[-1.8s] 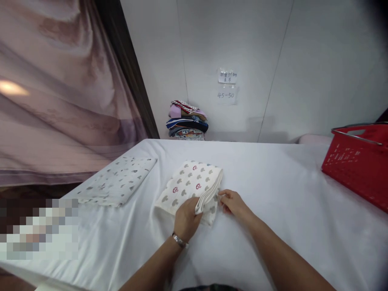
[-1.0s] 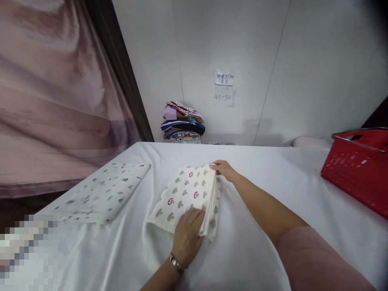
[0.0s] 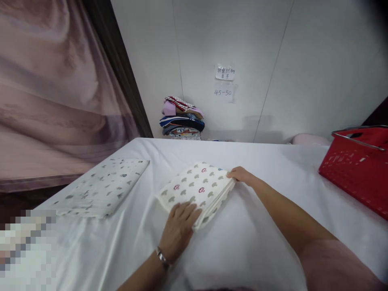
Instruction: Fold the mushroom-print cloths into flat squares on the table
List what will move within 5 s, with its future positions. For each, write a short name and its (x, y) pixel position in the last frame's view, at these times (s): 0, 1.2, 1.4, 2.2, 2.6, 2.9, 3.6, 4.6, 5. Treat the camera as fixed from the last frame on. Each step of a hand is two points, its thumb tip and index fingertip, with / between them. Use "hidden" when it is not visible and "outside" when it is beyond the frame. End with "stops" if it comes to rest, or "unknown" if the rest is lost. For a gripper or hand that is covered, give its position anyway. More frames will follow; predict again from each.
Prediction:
cream mushroom-print cloth: (195, 191) (209, 186) stops
left hand: (188, 226)/(203, 211) (209, 206)/(210, 205) (208, 206)/(210, 205) (207, 204)/(209, 205) (208, 206)/(213, 204) (212, 205)/(213, 203) (214, 206)/(214, 205) stops
right hand: (227, 178)/(232, 178) (231, 202)/(228, 204) (231, 200)/(227, 202) (230, 203)/(225, 203) (231, 200)/(227, 204) (231, 200)/(228, 204) (230, 202)/(227, 204) stops

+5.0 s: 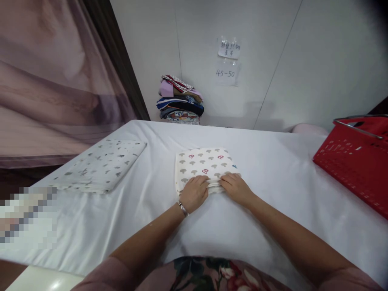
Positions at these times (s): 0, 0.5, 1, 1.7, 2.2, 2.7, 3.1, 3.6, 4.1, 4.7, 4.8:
left hand: (207, 189)/(211, 187) (206, 187)/(209, 186) (208, 188)/(210, 184) (208, 189)/(211, 187) (209, 192)/(212, 190) (209, 192)/(212, 191) (208, 195)/(211, 193) (195, 179)/(190, 169) (193, 182)/(188, 171) stops
right hand: (223, 184)/(219, 184) (223, 183)/(216, 181) (223, 183)/(217, 183) (225, 186)/(218, 186) (231, 187)/(225, 185) (226, 177)/(225, 182) (214, 168)/(215, 159) (215, 168)/(216, 160) (213, 160)/(215, 152) (228, 166)/(233, 159) (229, 167)/(232, 164)

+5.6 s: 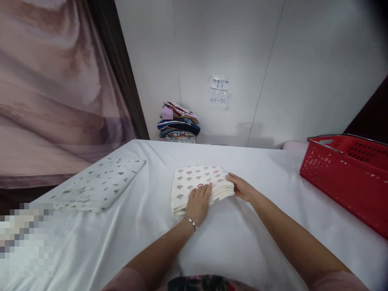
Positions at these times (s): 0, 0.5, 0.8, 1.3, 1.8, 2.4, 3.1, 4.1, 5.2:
cream mushroom-print cloth: (201, 185) (209, 181) (213, 179) (216, 202) (218, 204) (217, 204) (217, 204) stops
left hand: (204, 202)/(211, 184) (203, 184)/(205, 167) (209, 176)/(214, 163) (202, 178)/(200, 178) (198, 188)/(193, 189) (194, 185)/(192, 190) (193, 184)/(192, 191) (192, 184)/(191, 187) (203, 192)/(200, 182)
right hand: (226, 177)/(227, 173) (228, 193)/(234, 171) (240, 171)/(241, 158) (223, 173)/(222, 168) (213, 172)/(206, 171) (208, 167)/(206, 169) (206, 170)/(205, 163) (195, 179)/(194, 173) (220, 174)/(222, 165)

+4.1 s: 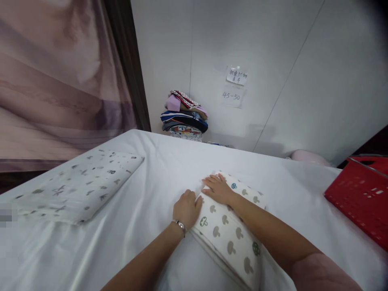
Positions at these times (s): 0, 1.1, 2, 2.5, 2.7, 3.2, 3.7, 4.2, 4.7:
cream mushroom-print cloth: (229, 224) (231, 223) (235, 204) (235, 204) (236, 204) (234, 204) (235, 206) (235, 206) (232, 202)
left hand: (200, 197)/(197, 200) (212, 210)/(208, 194) (211, 201)/(206, 191) (223, 228)/(224, 217) (220, 232)/(223, 227) (210, 228)/(218, 228) (214, 227)/(215, 229) (217, 208)/(216, 195) (218, 207)/(216, 195)
right hand: (203, 190)/(202, 181) (234, 187)/(235, 175) (256, 198)/(259, 186) (258, 243)/(249, 232) (254, 242)/(245, 235) (252, 243)/(241, 236) (246, 246)/(235, 237) (232, 259)/(221, 236) (236, 228)/(234, 208)

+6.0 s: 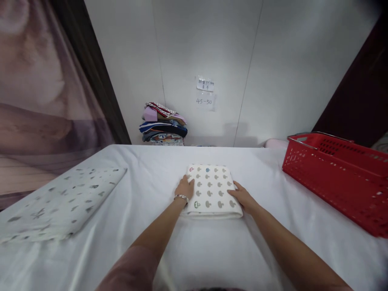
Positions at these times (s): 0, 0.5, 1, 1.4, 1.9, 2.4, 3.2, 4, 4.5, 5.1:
left hand: (193, 180)/(186, 175) (193, 181)/(186, 178) (202, 192)/(197, 182) (203, 197)/(201, 189) (202, 198)/(200, 189) (205, 200)/(203, 191) (211, 209)/(212, 200) (211, 209)/(213, 203) (211, 209)/(214, 204) (191, 220)/(195, 213)
right hand: (229, 189)/(233, 180) (233, 183)/(235, 178) (241, 194)/(237, 184) (239, 201)/(233, 184) (240, 201)/(233, 188) (239, 201)/(233, 189) (229, 207)/(224, 198) (229, 203)/(223, 199) (229, 202)/(222, 200) (229, 205)/(222, 203)

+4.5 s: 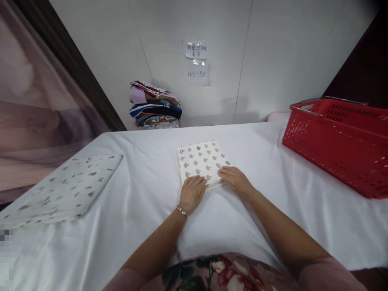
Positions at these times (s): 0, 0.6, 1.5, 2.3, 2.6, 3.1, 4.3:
left hand: (206, 186)/(209, 181) (186, 197)/(191, 190) (188, 195)/(187, 187) (183, 193)/(186, 189) (181, 168)/(180, 167) (182, 162)/(182, 165) (181, 151)/(180, 155)
right hand: (224, 178)/(217, 177) (224, 181)/(217, 179) (200, 191)/(195, 190) (199, 192)/(194, 193) (198, 194)/(191, 194) (196, 195)/(186, 195) (194, 196)/(183, 193)

